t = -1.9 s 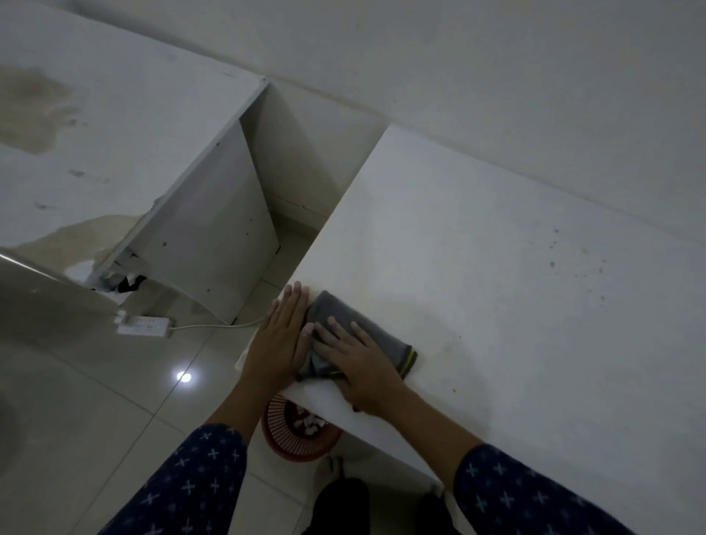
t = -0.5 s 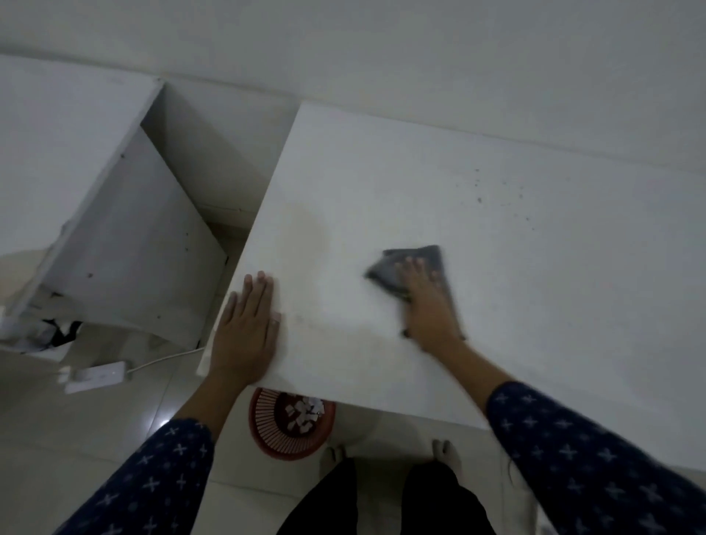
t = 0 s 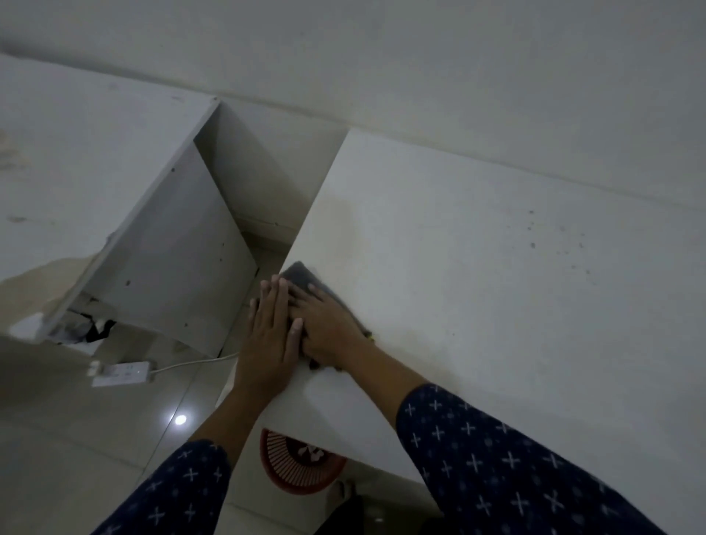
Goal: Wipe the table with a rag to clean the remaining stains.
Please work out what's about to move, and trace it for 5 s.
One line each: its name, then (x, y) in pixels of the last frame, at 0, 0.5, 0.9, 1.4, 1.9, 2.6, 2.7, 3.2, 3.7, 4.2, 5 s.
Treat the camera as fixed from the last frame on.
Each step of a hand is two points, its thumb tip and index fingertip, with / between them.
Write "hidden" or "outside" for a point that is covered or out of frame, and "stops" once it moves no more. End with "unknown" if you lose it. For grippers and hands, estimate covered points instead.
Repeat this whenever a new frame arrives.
gray rag with yellow trim: (316, 304) (465, 259) (412, 252) (356, 244) (419, 176) (410, 158) (451, 167) (383, 215) (423, 175) (534, 192) (550, 260)
left hand: (299, 318)/(282, 284) (315, 321)/(305, 284) (318, 322)/(309, 284) (335, 290)/(324, 260) (355, 238)/(346, 207) (356, 229)/(348, 201) (356, 230)/(347, 202) (358, 231)/(349, 207) (358, 233)/(350, 206) (355, 233)/(350, 205) (355, 310)/(338, 273)
right hand: (291, 327)/(273, 289) (448, 267)/(457, 245) (425, 271)/(425, 234) (340, 258)/(328, 227) (424, 191)/(430, 164) (412, 167)/(408, 141) (458, 182)/(463, 156) (372, 228)/(368, 200) (416, 185)/(412, 168) (537, 195)/(540, 181) (553, 263)/(554, 239)

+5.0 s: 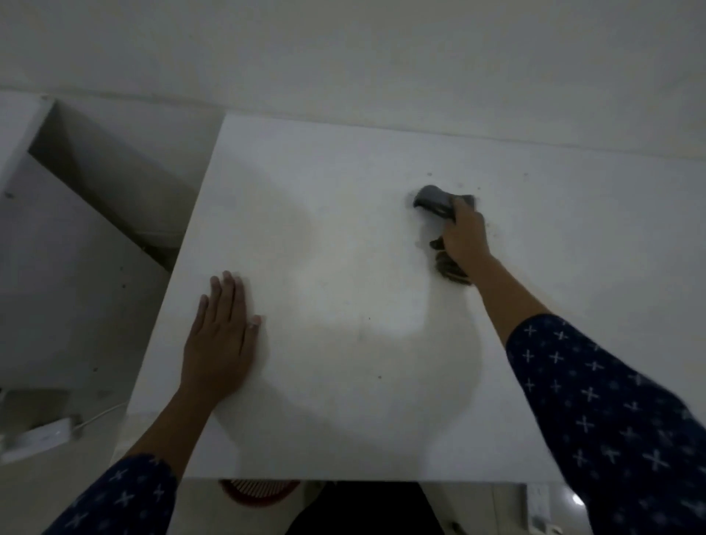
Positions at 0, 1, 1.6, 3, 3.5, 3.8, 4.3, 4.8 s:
gray rag with yellow trim: (449, 221) (231, 393) (301, 373) (240, 390) (371, 242) (230, 299) (358, 267) (493, 237)
left hand: (257, 319)/(233, 281) (218, 367)/(196, 320) (223, 358)/(208, 314) (192, 343)/(167, 314) (202, 333)/(175, 296) (206, 334)/(184, 297) (309, 299)/(296, 266) (387, 236)/(371, 207)
right hand: (452, 223)/(449, 198) (210, 430)/(201, 377) (298, 385)/(306, 340) (247, 418)/(199, 391) (369, 258)/(368, 227) (220, 320)/(199, 285) (353, 291)/(345, 253) (492, 248)/(495, 220)

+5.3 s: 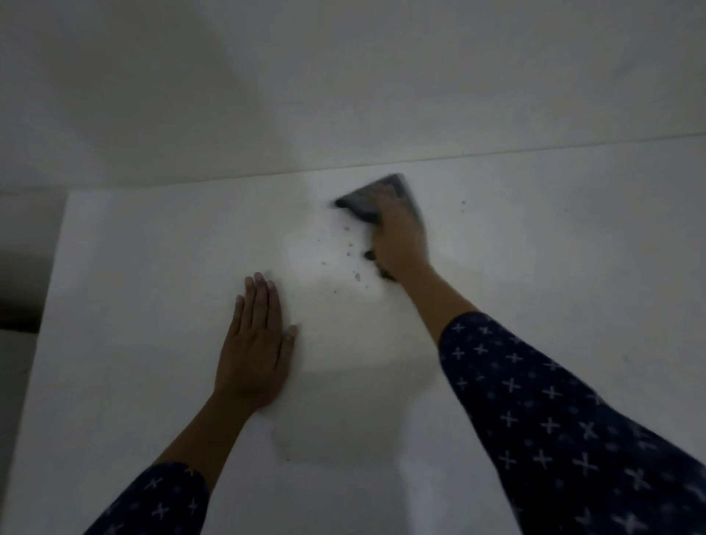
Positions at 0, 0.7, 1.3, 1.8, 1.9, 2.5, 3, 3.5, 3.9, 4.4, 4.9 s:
gray rag with yellow trim: (382, 212) (414, 183) (404, 190) (335, 269) (398, 253) (355, 407) (432, 400) (556, 370) (388, 510) (418, 522) (359, 453)
left hand: (293, 322)/(267, 282) (294, 314)/(272, 276) (294, 315)/(273, 274) (295, 315)/(269, 275) (296, 316)/(269, 275) (303, 395)/(268, 351) (316, 425)/(286, 375) (316, 433)/(284, 382) (307, 462)/(286, 404) (270, 492)/(251, 425) (174, 484)/(157, 421)
right hand: (397, 228)/(385, 193) (423, 200)/(415, 166) (415, 212)/(408, 173) (341, 293)/(336, 251) (396, 287)/(396, 242) (351, 453)/(340, 391) (429, 432)/(419, 384) (568, 386)/(552, 351) outside/(380, 489) outside/(383, 510) (359, 472)/(355, 441)

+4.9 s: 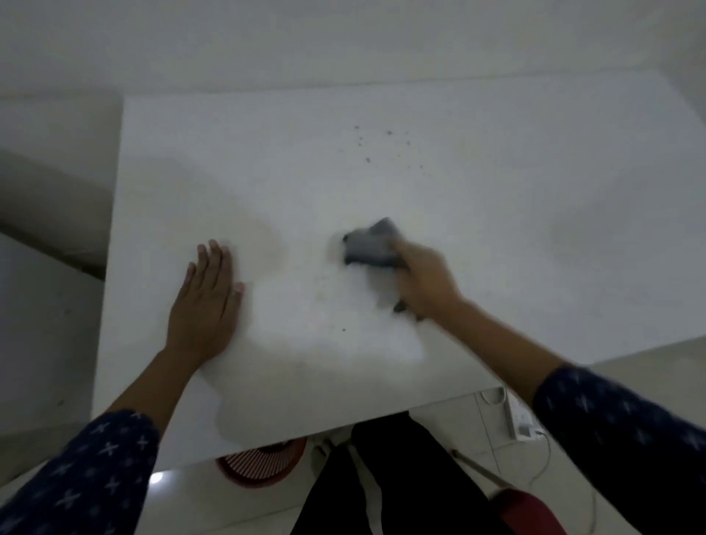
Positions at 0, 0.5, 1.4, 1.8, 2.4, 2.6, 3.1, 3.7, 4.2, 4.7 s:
gray rag with yellow trim: (381, 254) (391, 195) (392, 187) (422, 191) (447, 159) (529, 144) (520, 197) (511, 229) (486, 292) (608, 254)
left hand: (240, 285)/(220, 250) (219, 262)/(205, 228) (218, 261)/(202, 227) (290, 247)/(268, 223) (423, 202)/(397, 178) (426, 202)/(409, 173) (430, 210)/(409, 182) (431, 213)/(411, 185) (433, 224)/(412, 195) (446, 256)/(422, 225)
right hand: (382, 264)/(377, 249) (383, 225)/(382, 181) (394, 199)/(399, 180) (411, 222)/(418, 177) (442, 183)/(444, 145) (529, 154)/(527, 135) (521, 214)/(530, 179) (515, 246)/(526, 206) (483, 316)/(471, 274) (606, 278)/(602, 251)

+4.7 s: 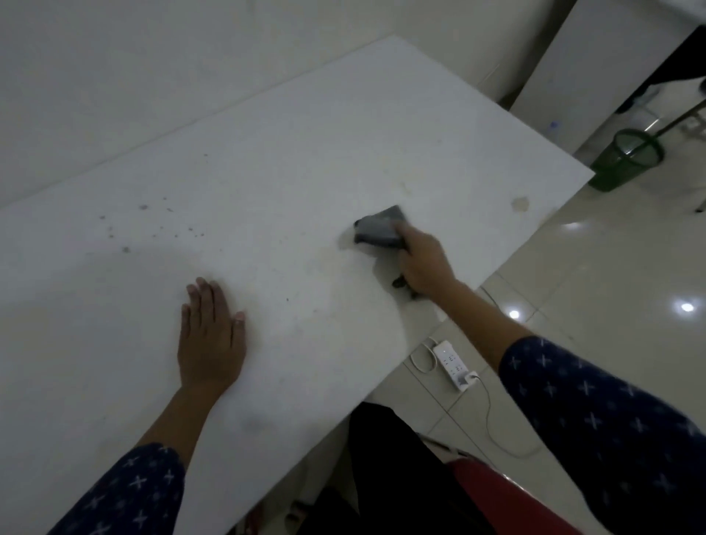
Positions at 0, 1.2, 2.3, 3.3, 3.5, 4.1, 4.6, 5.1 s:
gray rag with yellow trim: (387, 237) (413, 150) (277, 215) (339, 101) (214, 153) (336, 98) (235, 287) (252, 170)
left hand: (239, 316)/(210, 291) (294, 210)/(272, 186) (228, 205)/(202, 188) (222, 204)/(203, 185) (224, 205)/(205, 187) (223, 202)/(202, 185) (147, 262)/(123, 242) (126, 277)/(101, 253)
right hand: (394, 261)/(384, 236) (415, 165)/(402, 146) (290, 248)/(264, 207) (341, 101)/(334, 89) (221, 163)/(194, 142) (349, 98)/(335, 81) (244, 310)/(195, 287) (252, 190)/(238, 160)

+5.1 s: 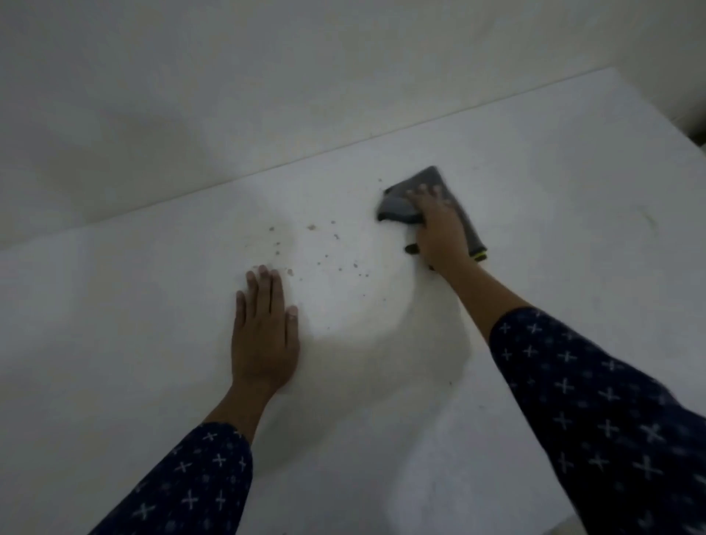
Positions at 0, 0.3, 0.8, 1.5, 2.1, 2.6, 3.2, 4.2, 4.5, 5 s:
gray rag with yellow trim: (428, 210) (318, 282) (505, 187) (255, 364) (387, 212) (393, 209) (116, 404) (340, 266) (563, 223) (598, 217)
left hand: (291, 308)/(270, 273) (291, 307)/(272, 273) (287, 306)/(267, 273) (189, 354)/(156, 330) (181, 349)/(147, 325) (180, 350)/(147, 326) (80, 483)/(37, 459) (319, 343)/(295, 309) (400, 301)/(371, 274) (516, 245)/(485, 221)
right hand: (421, 232)/(414, 195) (320, 287)/(301, 255) (509, 205)/(504, 174) (254, 378)/(210, 362) (377, 228)/(372, 207) (393, 228)/(382, 191) (125, 428)/(60, 421) (335, 284)/(322, 243) (550, 237)/(555, 199) (589, 229)/(593, 193)

